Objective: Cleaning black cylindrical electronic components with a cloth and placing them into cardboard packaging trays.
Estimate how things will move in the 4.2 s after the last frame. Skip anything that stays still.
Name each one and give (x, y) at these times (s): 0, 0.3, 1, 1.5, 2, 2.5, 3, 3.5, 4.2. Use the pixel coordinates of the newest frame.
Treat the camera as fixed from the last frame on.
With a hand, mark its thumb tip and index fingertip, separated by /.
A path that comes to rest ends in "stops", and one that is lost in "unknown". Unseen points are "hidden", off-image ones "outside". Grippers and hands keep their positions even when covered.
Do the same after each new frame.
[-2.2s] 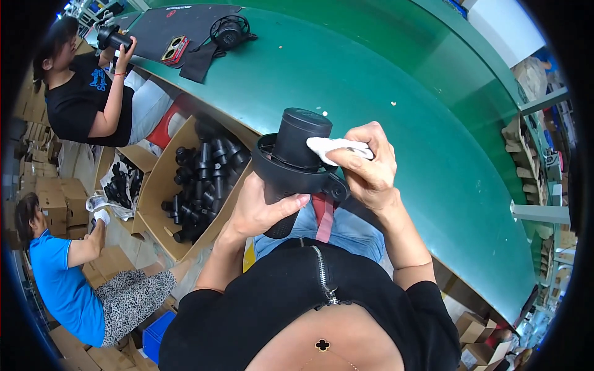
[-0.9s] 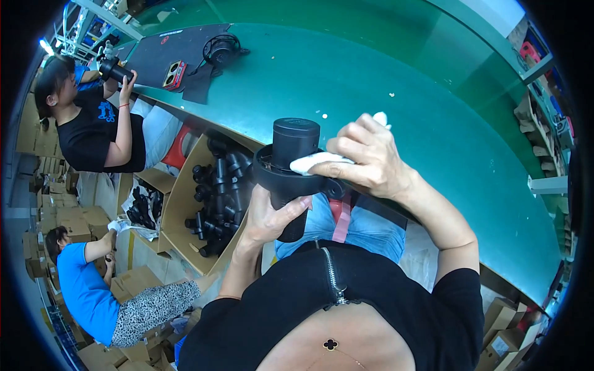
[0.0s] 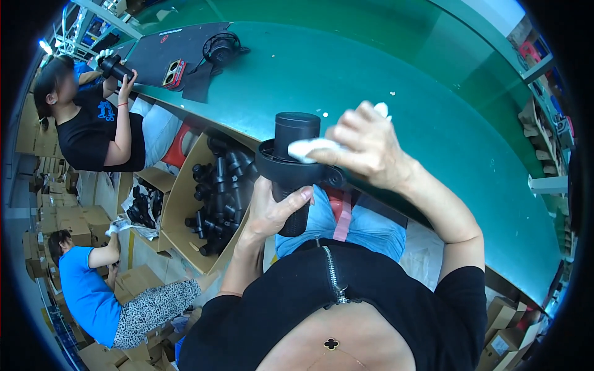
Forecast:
black cylindrical microphone with ring mount: (295, 170) (296, 170) (292, 167) (288, 170) (293, 169) (300, 167) (277, 184) (280, 186) (312, 157)
white cleaning cloth: (316, 148) (316, 142) (380, 92) (326, 137) (310, 143) (363, 102) (370, 123) (317, 156) (348, 98)
left hand: (309, 190)/(307, 174) (311, 189)/(307, 173) (311, 188)/(307, 160) (298, 193)/(305, 162) (311, 190)/(310, 172) (314, 190)/(305, 165) (257, 204)/(306, 165) (250, 202)/(313, 173) (323, 191)/(303, 142)
right hand: (330, 156)/(310, 151) (329, 141)/(311, 137) (368, 116)/(358, 100) (338, 140)/(318, 131) (326, 152)/(308, 145) (364, 120)/(345, 112) (366, 136)/(355, 126) (331, 160)/(310, 159) (349, 111)/(338, 80)

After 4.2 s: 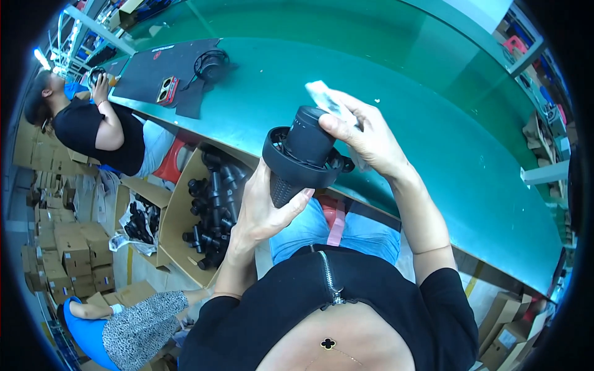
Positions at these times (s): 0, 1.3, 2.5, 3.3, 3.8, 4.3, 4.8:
black cylindrical microphone with ring mount: (299, 160) (293, 148) (306, 147) (310, 153) (256, 142) (264, 153) (292, 185)
white cleaning cloth: (329, 102) (324, 136) (357, 119) (366, 122) (335, 174) (342, 165) (300, 142)
left hand: (312, 191)/(291, 147) (302, 177)/(271, 144) (286, 165)/(276, 136) (267, 170)/(264, 138) (247, 149)/(287, 124) (248, 176)/(266, 166) (246, 155)/(260, 149)
right hand: (329, 113)/(320, 87) (338, 147)/(313, 144) (327, 155)/(346, 102) (348, 159)/(356, 104) (305, 192)/(337, 138) (296, 179)/(312, 121) (296, 164)/(288, 159)

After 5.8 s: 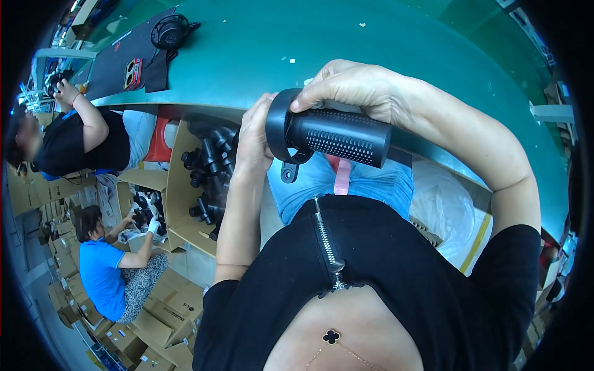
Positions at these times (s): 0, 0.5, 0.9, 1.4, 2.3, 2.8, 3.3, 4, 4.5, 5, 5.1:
black cylindrical microphone with ring mount: (320, 131) (313, 135) (308, 120) (310, 110) (273, 77) (290, 98) (290, 104) (281, 78) (247, 90) (264, 94) (260, 93)
white cleaning cloth: hidden hidden hidden (306, 57) (335, 87) (371, 103) (372, 119) (353, 77) (297, 174) (304, 179) (300, 190)
left hand: (270, 94)/(286, 96) (258, 100)/(275, 98) (260, 95)/(280, 100) (267, 94)/(286, 101) (224, 94)/(251, 84) (229, 102)/(265, 92) (220, 97)/(250, 76) (239, 103)/(267, 92) (193, 104)/(210, 86) (190, 92)/(205, 75) (187, 91)/(201, 74)
right hand: (292, 106)/(303, 112) (283, 112)/(298, 105) (291, 99)/(306, 88) (297, 88)/(287, 80) (324, 56)/(322, 31) (320, 123)/(319, 33) (318, 149)/(340, 63) (303, 80)/(295, 18) (269, 153)/(257, 139) (270, 148)/(258, 144) (266, 151)/(250, 134)

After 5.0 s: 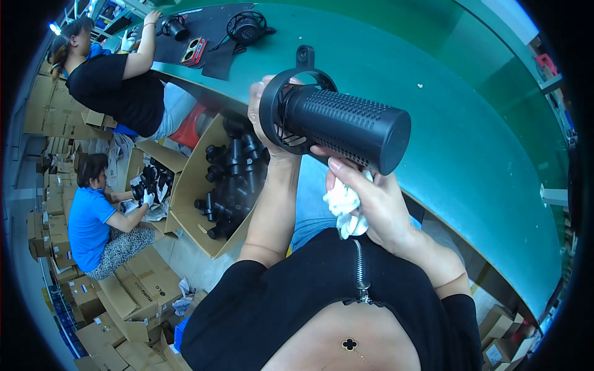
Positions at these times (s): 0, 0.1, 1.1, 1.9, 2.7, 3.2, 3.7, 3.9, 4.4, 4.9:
black cylindrical microphone with ring mount: (325, 119) (322, 117) (326, 138) (352, 135) (360, 131) (346, 166) (356, 189) (362, 183) (357, 183) (346, 192)
white cleaning cloth: (346, 204) (342, 212) (328, 211) (373, 191) (377, 187) (367, 226) (393, 233) (399, 227) (393, 231) (378, 247)
left hand: (260, 90)/(279, 81) (257, 88)/(277, 79) (246, 128)/(262, 105) (315, 129)/(319, 105) (379, 191)/(302, 120) (351, 221)/(305, 173) (311, 188)/(329, 171) (317, 173)/(337, 167) (328, 185)/(335, 158) (322, 183)/(316, 155)
right hand: (328, 168)/(313, 161) (327, 169)/(310, 150) (311, 167)/(309, 162) (351, 160)/(350, 151) (361, 172)/(358, 160) (354, 211)/(351, 198) (361, 225)/(392, 191) (362, 219)/(395, 186) (349, 220)/(395, 196) (340, 232)/(371, 219)

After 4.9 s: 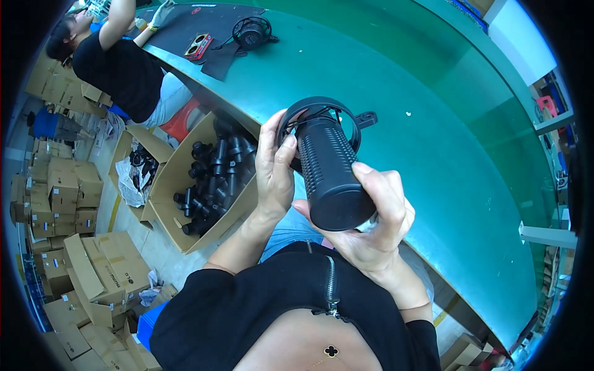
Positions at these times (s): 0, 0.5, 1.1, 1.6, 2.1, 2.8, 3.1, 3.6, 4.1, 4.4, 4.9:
black cylindrical microphone with ring mount: (327, 160) (328, 147) (330, 92) (332, 39) (325, 39) stops
white cleaning cloth: (368, 223) (372, 205) (387, 114) hidden hidden (331, 327) (337, 318) (353, 348) (402, 344) (408, 327) (356, 327)
molded cardboard tray: hidden hidden hidden hidden hidden (364, 304) (369, 305) (365, 330) (391, 322) (400, 304) (432, 308)
left hand: (292, 137)/(289, 107) (260, 114)/(295, 99) (285, 93)/(297, 85) (303, 49)/(289, 26) (286, 45)/(270, 22) (330, 208)/(338, 199) (332, 208)/(340, 201) (362, 219)/(368, 213) (388, 312)/(409, 304) (382, 334)/(402, 311) (409, 325)/(431, 312)
right hand: (310, 203)/(356, 163) (318, 192)/(361, 135) (336, 101)/(370, 43) (323, 36)/outside (446, 302)/(455, 295) (345, 311)/(347, 312) (348, 298)/(360, 306) (354, 341)/(360, 342) (401, 336)/(395, 341) (415, 321)/(410, 327) (384, 324)/(383, 327)

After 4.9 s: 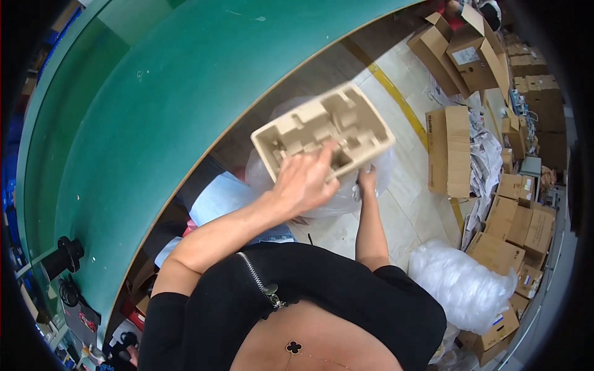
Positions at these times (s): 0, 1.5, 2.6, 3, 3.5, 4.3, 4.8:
black cylindrical microphone with ring mount: (63, 259) (63, 259) (63, 259) (33, 235) (48, 192) (49, 171) (51, 103)
white cleaning cloth: (356, 192) outside (112, 181) (119, 188) (114, 192) (141, 182) (149, 171)
molded cardboard tray: (322, 134) (99, 111) (67, 212) (67, 208) (66, 202) (49, 170) (62, 94)
left hand: (329, 179)/(324, 141) (105, 120)/(99, 96) (49, 250)/(35, 256) (32, 252)/(34, 244) (50, 210)/(57, 184) (52, 163)/(56, 161) (48, 151)/(36, 168)
right hand: (359, 162)/(366, 159) outside (105, 198)/(92, 169) (112, 203)/(110, 190) (105, 209)/(106, 194) (133, 185)/(128, 179) (141, 175)/(137, 171)

